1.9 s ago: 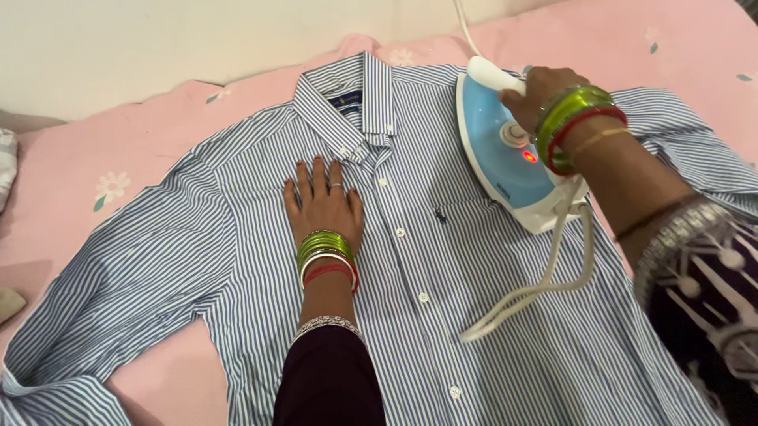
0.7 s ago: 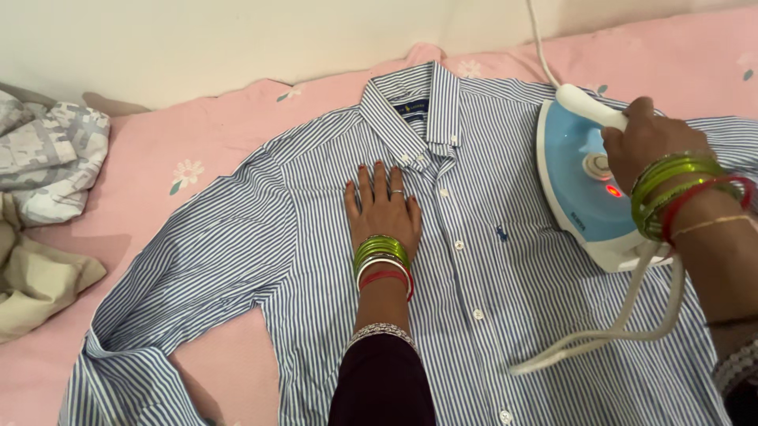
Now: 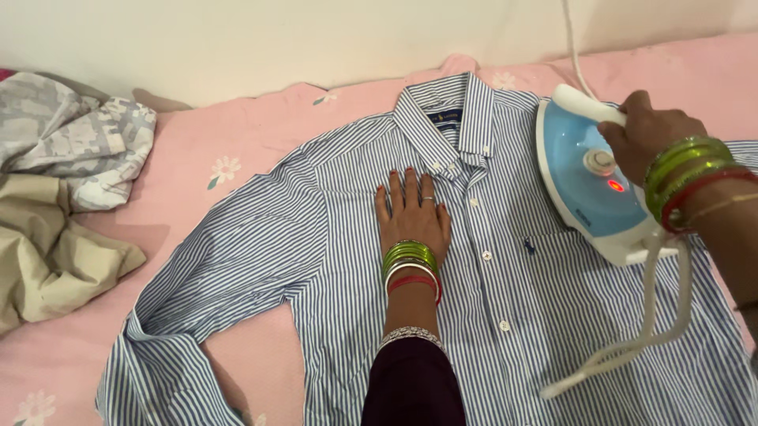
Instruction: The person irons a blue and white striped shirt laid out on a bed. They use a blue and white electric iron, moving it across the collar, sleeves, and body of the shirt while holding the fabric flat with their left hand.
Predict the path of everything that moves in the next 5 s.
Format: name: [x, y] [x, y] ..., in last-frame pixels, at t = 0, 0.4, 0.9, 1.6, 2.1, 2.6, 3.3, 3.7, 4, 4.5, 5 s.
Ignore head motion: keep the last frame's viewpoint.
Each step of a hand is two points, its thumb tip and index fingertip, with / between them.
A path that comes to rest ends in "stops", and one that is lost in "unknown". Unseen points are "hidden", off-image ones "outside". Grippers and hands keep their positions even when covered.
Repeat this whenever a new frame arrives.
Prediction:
blue and white electric iron: [600, 173] [554, 133] [544, 177] [560, 206] [554, 201] [674, 209] [620, 319] [594, 241] [597, 217] [742, 190] [659, 331]
left hand: [438, 204]/[421, 174] [436, 202]/[418, 172] [434, 205]/[417, 175] [444, 222]/[424, 187] [446, 298]/[419, 255] [443, 299]/[417, 258] [444, 303]/[419, 264] [434, 308]/[409, 267] [431, 316]/[406, 274] [427, 320]/[402, 276] [480, 169]/[440, 133]
right hand: [606, 125]/[633, 118] [554, 88]/[584, 79] [543, 129]/[572, 117] [559, 164]/[585, 148] [551, 155]/[578, 147] [693, 181]/[715, 161] [630, 287]/[635, 251] [591, 203]/[607, 181] [600, 179]/[614, 164] [673, 202]/[679, 180] [645, 289]/[646, 264]

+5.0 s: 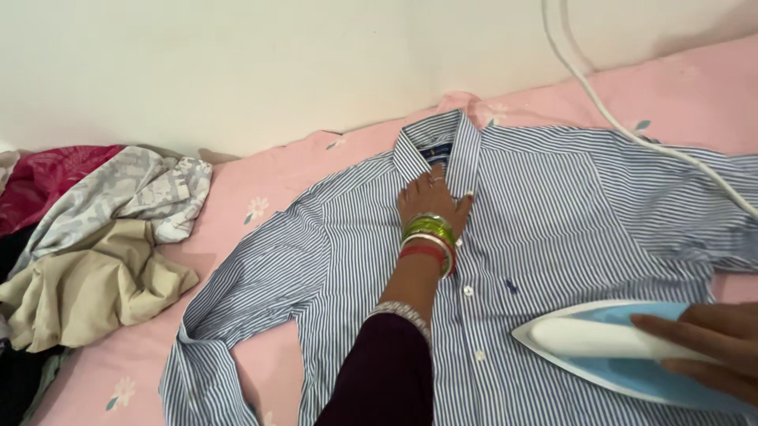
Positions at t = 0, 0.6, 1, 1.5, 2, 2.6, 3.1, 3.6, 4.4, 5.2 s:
blue and white electric iron: [646, 349] [605, 341] [599, 335] [578, 322] [580, 324] [586, 242] [576, 165] [609, 167] [533, 229] [531, 179]
left hand: [466, 195]/[432, 166] [467, 156]/[449, 155] [457, 131]/[439, 124] [507, 154]/[510, 122] [525, 118]/[524, 103] [484, 258]/[464, 219] [470, 280]/[456, 236] [472, 289]/[451, 241] [432, 330]/[413, 282] [431, 324]/[414, 278]
right hand: [629, 307]/[637, 282] [599, 324]/[607, 297] [597, 327]/[608, 297] [596, 327]/[607, 296] [608, 342]/[614, 302] [565, 200]/[608, 204] [556, 123]/[602, 135] [591, 121]/[644, 134] [507, 186]/[552, 190] [504, 137]/[554, 149]

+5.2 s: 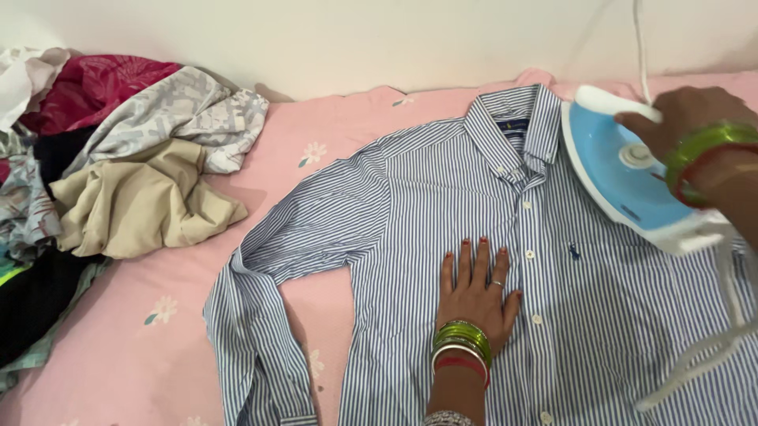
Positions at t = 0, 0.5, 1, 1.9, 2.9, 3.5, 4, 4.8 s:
blue and white electric iron: [635, 166] [632, 276] [640, 276] [643, 353] [624, 376] [659, 381] outside outside
left hand: [517, 290]/[500, 246] [506, 326]/[486, 280] [499, 320]/[483, 276] [488, 319]/[469, 276] [484, 312]/[468, 275] [499, 319]/[478, 275] [519, 344]/[507, 293] [517, 351]/[504, 298]
right hand: [618, 120]/[666, 138] [617, 242]/[654, 237] [623, 246]/[652, 238] [630, 324]/[658, 313] [609, 339]/[641, 334] [651, 330]/[693, 337] outside outside

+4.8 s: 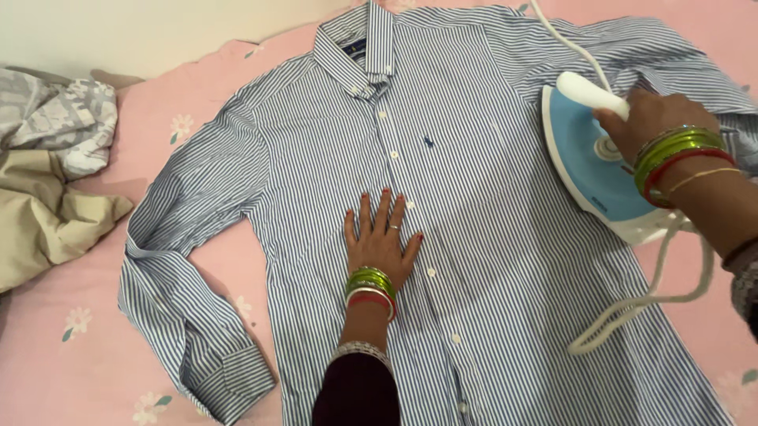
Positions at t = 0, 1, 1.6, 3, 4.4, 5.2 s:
blue and white electric iron: [609, 156] [593, 185] [601, 181] [541, 179] [508, 188] [498, 217]
left hand: [420, 233]/[400, 194] [477, 297]/[454, 253] [474, 307]/[446, 266] [474, 287]/[437, 260] [472, 303]/[435, 274] [473, 310]/[432, 281]
right hand: [600, 114]/[643, 125] [579, 152]/[609, 143] [584, 165]/[600, 149] [514, 143]/[548, 139] [476, 158]/[512, 155] [470, 190]/[501, 183]

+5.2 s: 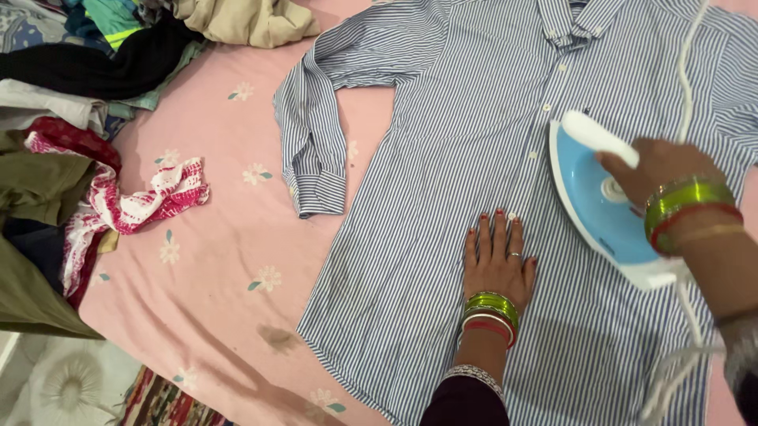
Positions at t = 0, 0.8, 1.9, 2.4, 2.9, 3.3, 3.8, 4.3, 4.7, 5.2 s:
blue and white electric iron: [611, 199] [610, 232] [575, 251] [587, 261] [611, 281] [612, 314] [608, 282] [627, 263] [625, 323] [622, 309]
right hand: [602, 160]/[636, 172] [597, 194]/[634, 200] [571, 216]/[605, 229] [585, 227]/[617, 242] [611, 242]/[648, 264] [613, 278]/[651, 306] [615, 247]/[645, 272] [635, 224]/[668, 249] [626, 287]/[658, 316] [624, 278]/[649, 298]

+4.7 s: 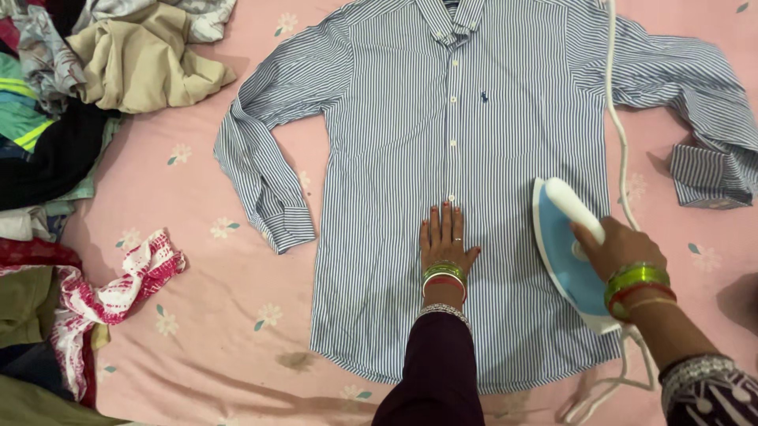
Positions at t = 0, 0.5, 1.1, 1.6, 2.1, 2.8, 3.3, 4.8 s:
blue and white electric iron: [578, 253] [573, 243] [555, 226] [526, 218] [512, 207] [519, 215] [512, 196] [521, 239]
left hand: [480, 246]/[457, 207] [477, 258]/[452, 219] [478, 265]/[456, 225] [477, 264]/[460, 224] [475, 265]/[458, 224] [477, 269]/[458, 229] [471, 273]/[450, 233] [469, 279]/[430, 235]
right hand: [571, 225]/[600, 240] [568, 218]/[590, 228] [547, 195]/[576, 205] [512, 195]/[539, 202] [499, 184]/[527, 184] [503, 191]/[530, 191] [498, 172]/[525, 179] [508, 221]/[531, 209]

